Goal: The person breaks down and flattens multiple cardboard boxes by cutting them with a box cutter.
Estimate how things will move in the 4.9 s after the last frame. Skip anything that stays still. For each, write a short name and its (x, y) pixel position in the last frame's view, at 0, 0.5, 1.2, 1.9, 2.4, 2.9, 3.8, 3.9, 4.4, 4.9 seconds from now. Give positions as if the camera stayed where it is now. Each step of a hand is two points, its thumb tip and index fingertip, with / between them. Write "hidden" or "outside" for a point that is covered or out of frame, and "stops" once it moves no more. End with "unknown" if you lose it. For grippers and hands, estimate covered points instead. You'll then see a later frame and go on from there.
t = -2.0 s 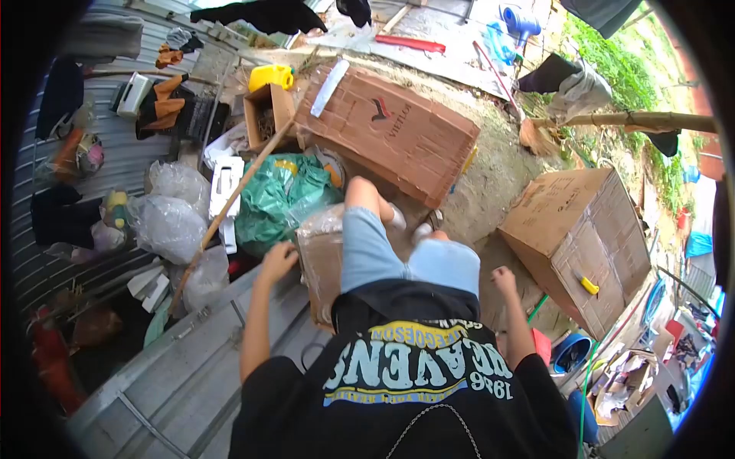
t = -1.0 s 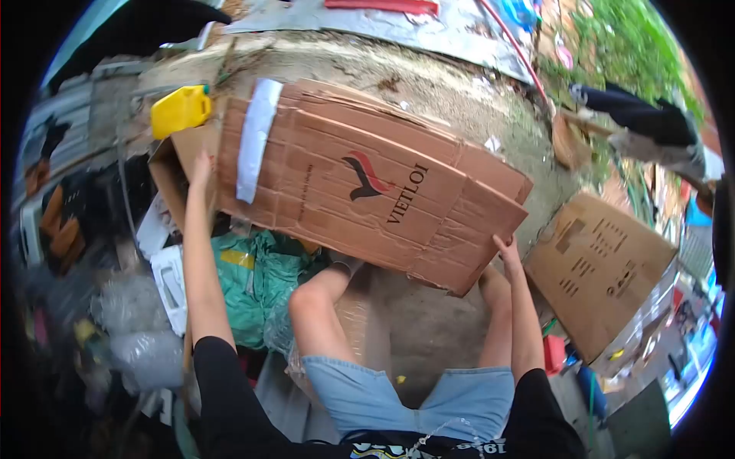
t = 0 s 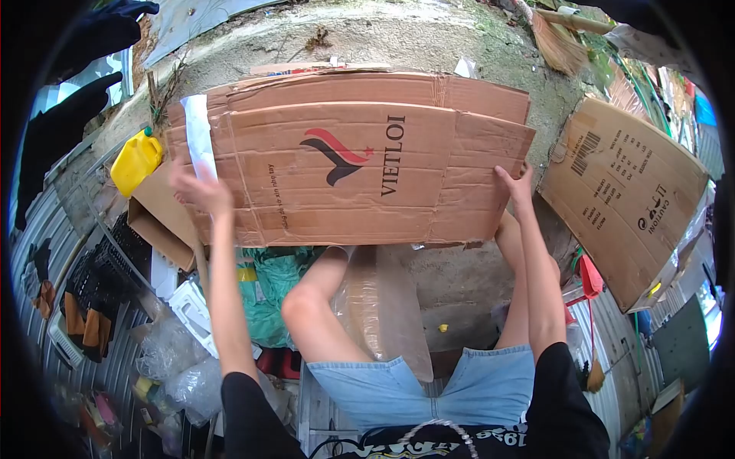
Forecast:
left hand: (207, 159)/(179, 159) (333, 159)/(274, 126) (415, 387)/(422, 385) (456, 413)/(455, 405) (453, 390)/(453, 386) (468, 374)/(464, 366) (491, 377)/(496, 368) (493, 377)/(497, 367) (490, 379)/(494, 369) (487, 380)/(492, 369)
right hand: (498, 168)/(516, 160) (425, 165)/(419, 127) (629, 264)/(633, 246) unknown

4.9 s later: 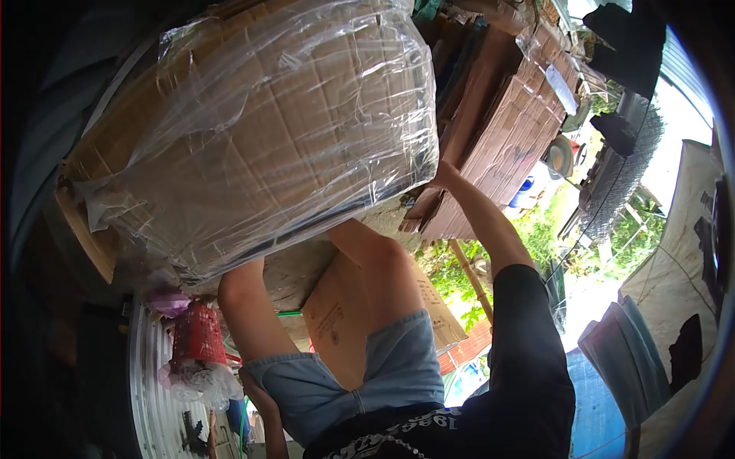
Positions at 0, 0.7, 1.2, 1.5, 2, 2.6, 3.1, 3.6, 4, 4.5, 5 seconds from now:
open brown cardboard box: (258, 143) (272, 116) (284, 206) (293, 272) (371, 448) (439, 420) (444, 376) (445, 405) (439, 404) (432, 392) (430, 425)
clear plastic wrap sheet: (276, 143) (285, 124) (315, 274) (352, 326) (337, 420) (382, 445) (402, 405) (417, 409) (414, 404) (400, 401) hidden
yellow box cutter: (389, 380) (389, 380) (389, 380) (389, 380) (389, 380) hidden hidden hidden (379, 382) (331, 422) (390, 452)
left hand: (243, 372)/(246, 358) (217, 114)/(162, 46) (306, 347)/(303, 282) (310, 445)/(327, 433) outside outside (443, 411)/(444, 413) (457, 427)/(458, 428) (442, 431)/(447, 432) (416, 421)/(423, 413) (394, 454)/(400, 451)
right hand: (422, 183)/(420, 175) (424, 129)/(439, 121) (350, 304)/(326, 279) (294, 355)/(275, 329) (295, 426)/(286, 416) (384, 417)/(385, 407) (382, 390)/(379, 387) (393, 369)/(396, 367) (367, 388)/(366, 383) (323, 423)/(323, 421) (389, 445)/(387, 443)

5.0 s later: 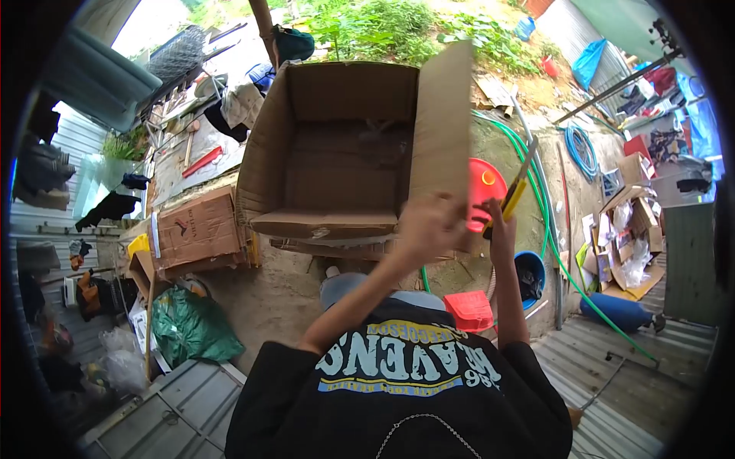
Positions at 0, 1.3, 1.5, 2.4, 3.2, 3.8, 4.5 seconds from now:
open brown cardboard box: (354, 155) (354, 161) (343, 164) (345, 179) (343, 165) stops
yellow box cutter: (513, 197) (420, 179) (432, 198) (436, 235) (431, 215) stops
bunch of clear and black plastic scraps: (385, 143) (385, 143) (385, 143) (385, 143) (393, 149) (373, 161) (400, 143)
left hand: (460, 224)/(457, 200) (337, 121)/(345, 123) (329, 113)/(336, 115) (386, 86)/(368, 90) (400, 157)/(401, 132) (378, 155)/(379, 149) (411, 139)/(418, 123)
right hand: (490, 201)/(491, 203) (409, 200)/(430, 198) (416, 216)/(429, 208) (422, 254)/(426, 233) (414, 233)/(417, 218) (414, 224)/(417, 207) (413, 222)/(418, 208)

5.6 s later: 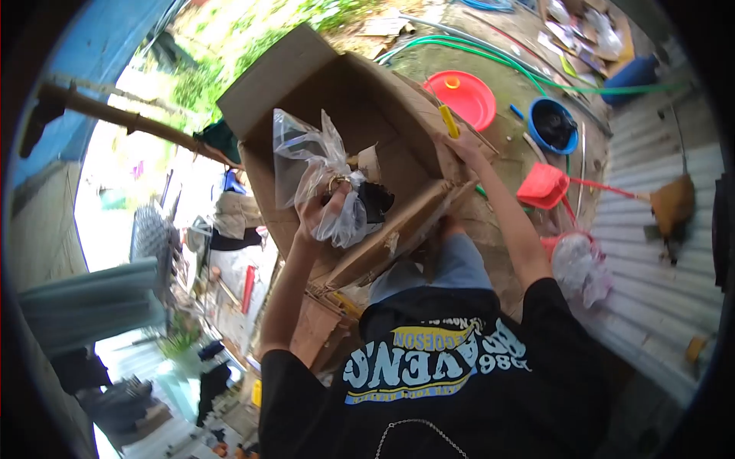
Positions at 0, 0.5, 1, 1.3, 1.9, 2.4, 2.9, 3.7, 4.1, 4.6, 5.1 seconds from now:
open brown cardboard box: (350, 161) (386, 156) (386, 156) (386, 156) (386, 156) (373, 161) (362, 148) (334, 141) (370, 147) (387, 130) (396, 146)
clear plastic wrap sheet: hidden (457, 180) (457, 180) (457, 180) (457, 180) (457, 180) (441, 188) (375, 139) (379, 142) (387, 141) (393, 165)
yellow box cutter: (449, 122) (535, 315) (507, 396) (529, 386) (543, 378) (557, 315) (556, 227) (539, 96) (515, 98) (347, 205) (332, 254)
bunch of clear and black plastic scraps: (339, 189) (498, 267) (594, 267) (567, 263) (581, 275) (581, 275) (581, 275) hidden hidden hidden hidden
left hand: (349, 199)/(347, 187) (500, 267)/(503, 261) (599, 274)/(601, 273) (574, 275)/(574, 273) (593, 276)/(609, 271) (424, 234)/(411, 215) (429, 182)/(427, 171) (284, 242)/(289, 236) (287, 232)/(279, 230) (308, 218)/(296, 220) (317, 244)/(312, 244)
right hand: (437, 134)/(447, 134) (525, 314)/(522, 318) (501, 395)/(495, 397) (528, 382)/(522, 383) (536, 378)/(533, 380) (550, 317)/(554, 316) (549, 233)/(548, 240) (534, 103)/(525, 103) (512, 111)/(506, 99) (363, 217)/(356, 193) (359, 256)/(340, 239)

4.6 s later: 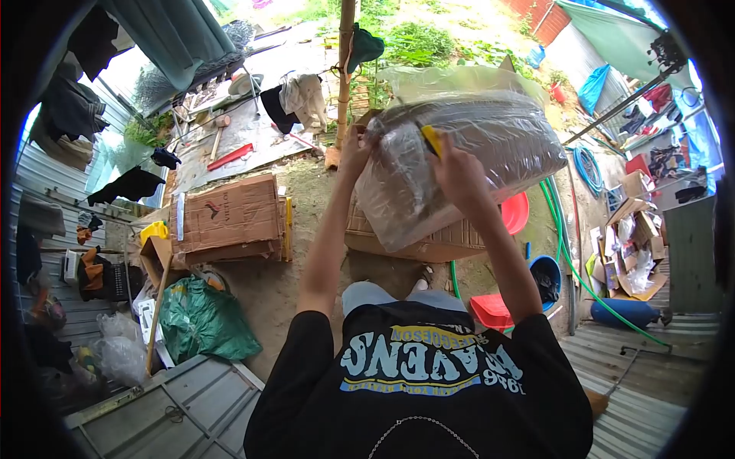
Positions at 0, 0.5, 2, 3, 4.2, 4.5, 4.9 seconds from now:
open brown cardboard box: (459, 155) (458, 164) (439, 159) (453, 149) (471, 157) stops
clear plastic wrap sheet: (459, 155) (449, 167) (447, 172) (463, 152) (522, 120) (522, 204) (537, 199)
yellow box cutter: (432, 140) (385, 157) (409, 100) (523, 162) (581, 113) (578, 190) (565, 254)
left hand: (377, 135)/(365, 130) (371, 149)/(367, 146) (338, 275)/(343, 275) (390, 229)/(381, 227) (439, 242)/(429, 235) (418, 290)/(413, 287) (465, 235)/(460, 221)
right hand: (433, 154)/(442, 141) (399, 174)/(400, 154) (398, 114)/(409, 112) (524, 171)/(532, 161) (571, 115)/(574, 111) (565, 227)/(565, 231) (560, 249)/(560, 251)

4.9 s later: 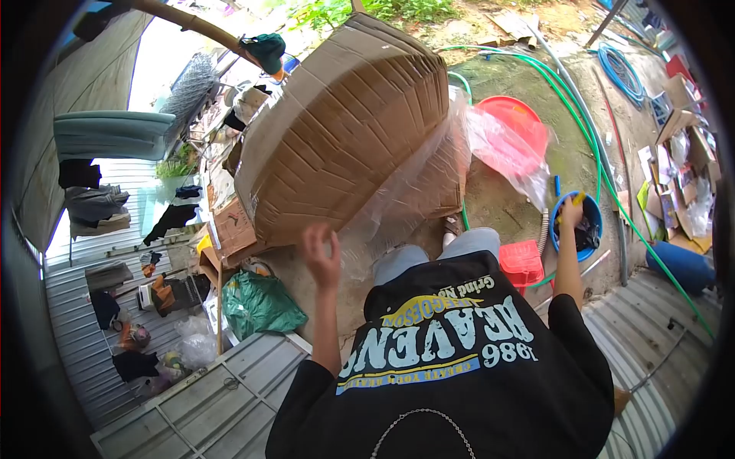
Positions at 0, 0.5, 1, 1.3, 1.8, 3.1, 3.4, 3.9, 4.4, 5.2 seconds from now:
open brown cardboard box: (342, 138) (316, 132) (305, 116) (295, 128) (297, 137) (299, 137) (329, 132) (329, 132) (329, 132) (319, 138)
clear plastic wrap sheet: (459, 155) (459, 155) (371, 175) (395, 172) (300, 151) (399, 167) (452, 169) (442, 166) (431, 165) (418, 176)
yellow box cutter: (575, 202) (426, 136) (419, 129) (461, 182) (375, 36) (587, 231) (567, 207) (431, 138) (423, 170) (442, 217)
left hand: (335, 236)/(323, 224) (255, 171)/(216, 162) (239, 138)/(209, 125) (223, 139)/(204, 134) (209, 145)/(207, 144) (304, 131)/(283, 115) (413, 185)/(418, 163) (417, 235)/(418, 222) (357, 264)/(361, 259) (276, 202)/(253, 180)
right hand: (568, 195)/(569, 198) (403, 133)/(422, 137) (406, 133)/(413, 136) (449, 183)/(454, 183) (361, 69)/(346, 45) (580, 222)/(585, 221) (561, 204)/(568, 200) (422, 133)/(425, 139) (415, 171)/(420, 171) (433, 219)/(443, 218)

